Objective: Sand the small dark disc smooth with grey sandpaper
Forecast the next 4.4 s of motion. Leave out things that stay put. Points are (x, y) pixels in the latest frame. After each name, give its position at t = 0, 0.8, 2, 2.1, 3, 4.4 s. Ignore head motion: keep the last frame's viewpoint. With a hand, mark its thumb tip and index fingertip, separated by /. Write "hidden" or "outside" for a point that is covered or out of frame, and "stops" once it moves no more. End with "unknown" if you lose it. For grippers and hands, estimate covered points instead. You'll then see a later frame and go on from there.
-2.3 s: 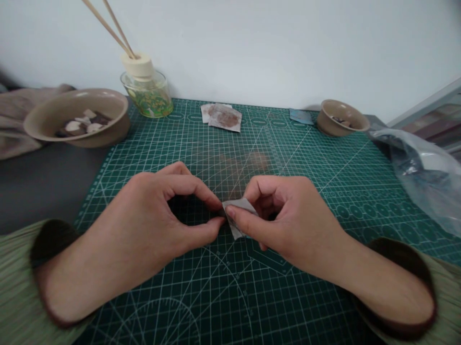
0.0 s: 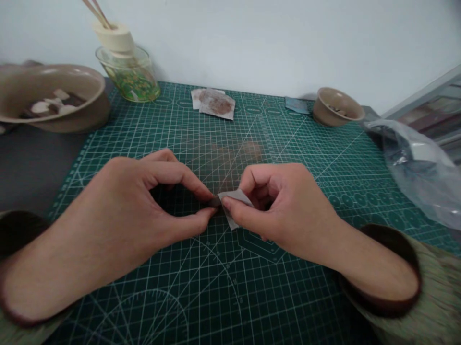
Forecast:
folded grey sandpaper: (233, 205) (223, 198) (241, 195) (244, 189) (232, 200) (231, 206)
left hand: (208, 203)/(208, 205) (206, 200)/(207, 204) (205, 202)/(207, 205) (203, 203)/(210, 204) (206, 204)/(218, 207) (203, 203)/(211, 206)
right hand: (194, 211)/(243, 214) (191, 215)/(238, 212) (225, 191)/(255, 205) (226, 186)/(260, 201) (192, 206)/(244, 210) (191, 210)/(244, 213)

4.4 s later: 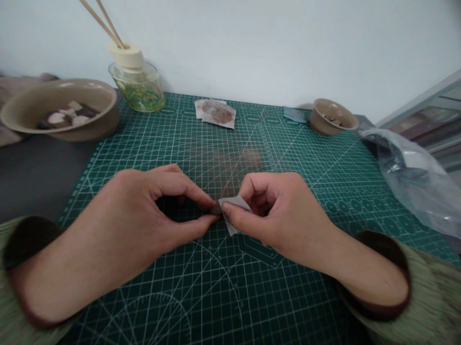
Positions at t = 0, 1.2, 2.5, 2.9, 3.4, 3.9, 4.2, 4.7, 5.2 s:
folded grey sandpaper: (234, 212) (237, 213) (248, 194) (242, 204) (233, 212) (243, 201) (232, 206) (233, 203) (231, 207)
left hand: (207, 209)/(214, 212) (210, 209)/(216, 211) (213, 209)/(220, 208) (208, 212)/(221, 213) (207, 214)/(213, 220) (210, 208)/(224, 210) (210, 210)/(220, 211) stops
right hand: (196, 216)/(246, 219) (199, 215)/(244, 220) (225, 190)/(261, 204) (205, 210)/(253, 213) (196, 222)/(247, 221) (203, 209)/(255, 211) (202, 212)/(247, 215) (216, 210)/(245, 217) (216, 214)/(244, 216)

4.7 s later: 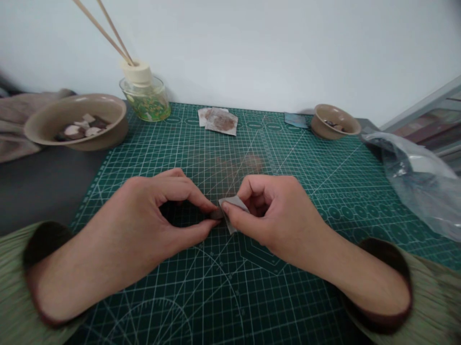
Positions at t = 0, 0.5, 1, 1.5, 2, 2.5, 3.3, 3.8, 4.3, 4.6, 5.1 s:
folded grey sandpaper: (233, 212) (232, 216) (252, 197) (261, 190) (237, 215) (231, 219) (230, 223) (230, 224) (231, 224) (229, 218) (228, 215)
left hand: (210, 217)/(219, 219) (212, 219)/(219, 222) (211, 217)/(223, 217) (212, 214)/(224, 214) (213, 218)/(220, 221) (209, 222)/(217, 226) (208, 219)/(212, 228) (210, 218)/(214, 228) (207, 220)/(212, 229) (208, 220)/(210, 230) (209, 221)/(217, 228)
right hand: (217, 218)/(245, 225) (217, 222)/(245, 224) (219, 196)/(263, 210) (218, 188)/(269, 204) (220, 213)/(247, 221) (214, 220)/(241, 229) (192, 221)/(241, 232) (186, 224)/(241, 229) (205, 223)/(241, 232) (211, 218)/(242, 229) (219, 216)/(246, 230)

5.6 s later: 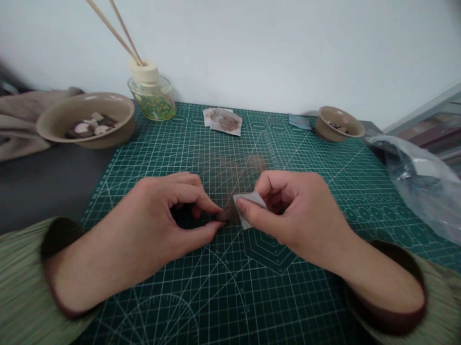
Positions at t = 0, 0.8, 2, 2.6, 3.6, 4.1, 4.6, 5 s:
folded grey sandpaper: (249, 208) (253, 199) (233, 212) (235, 219) (238, 211) (246, 206) (250, 200) (247, 202)
left hand: (215, 218)/(222, 224) (218, 214)/(231, 219) (213, 214)/(219, 225) (213, 214)/(217, 225) (214, 216)/(217, 225) (215, 216)/(223, 223) (218, 212)/(233, 214) (217, 212)/(228, 214)
right hand: (229, 206)/(262, 220) (207, 200)/(265, 209) (213, 218)/(245, 224) (214, 222)/(243, 226) (219, 215)/(248, 221) (231, 203)/(255, 216) (208, 197)/(261, 209) (206, 206)/(257, 212)

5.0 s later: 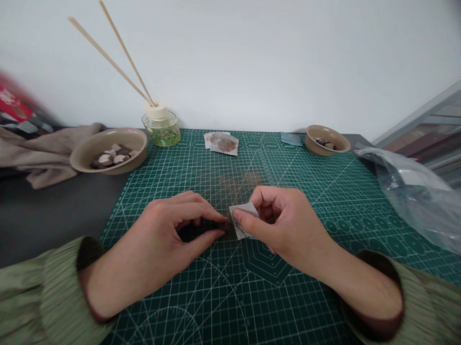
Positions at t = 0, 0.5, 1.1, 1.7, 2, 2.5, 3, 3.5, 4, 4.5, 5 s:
small dark disc: (224, 225) (224, 241) (225, 223) (223, 229) (220, 229) (219, 229) (216, 229) (219, 230) (220, 231) stops
folded grey sandpaper: (243, 218) (256, 202) (250, 207) (238, 227) (236, 229) (235, 229) (231, 231) (234, 229) (235, 230) (238, 231) (249, 206)
left hand: (219, 227)/(229, 229) (223, 234)/(233, 243) (221, 223)/(230, 227) (219, 229)/(226, 234) (215, 231)/(222, 237) (217, 231)/(222, 239) (214, 233)/(218, 242) (215, 233)/(219, 241) (216, 233)/(219, 242) (216, 235)/(221, 244) (218, 232)/(226, 236)
right hand: (208, 223)/(253, 227) (222, 192)/(265, 213) (217, 203)/(262, 215) (223, 228)/(249, 235) (220, 230)/(246, 236) (221, 229)/(245, 242) (221, 232)/(243, 243) (224, 231)/(247, 242) (224, 231)/(248, 239) (224, 232)/(248, 238) (218, 201)/(259, 216)

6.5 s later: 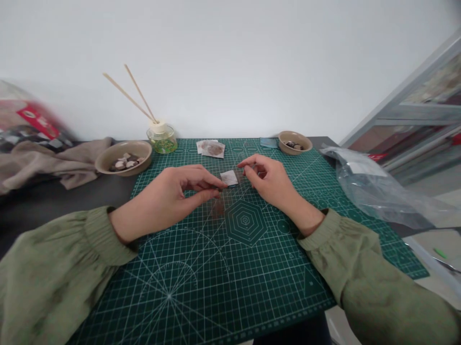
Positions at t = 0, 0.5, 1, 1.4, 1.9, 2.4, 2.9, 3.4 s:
small dark disc: (219, 190) (218, 202) (210, 193) (209, 192) stops
folded grey sandpaper: (229, 178) (229, 178) (228, 178) (228, 176) (227, 176) (221, 187) (230, 188) (229, 191)
left hand: (218, 189)/(225, 189) (219, 201)/(221, 202) (210, 195)/(216, 196) (215, 187)/(217, 163) (218, 193)/(224, 180) (225, 189)/(213, 189) (215, 196)/(215, 182) (205, 194)/(210, 189)
right hand: (244, 170)/(236, 170) (244, 170)/(236, 171) (233, 181)/(230, 174) (228, 183)/(225, 169) (225, 180)/(226, 169) (220, 187)/(230, 177) (229, 189)/(231, 183) (231, 197)/(226, 191)

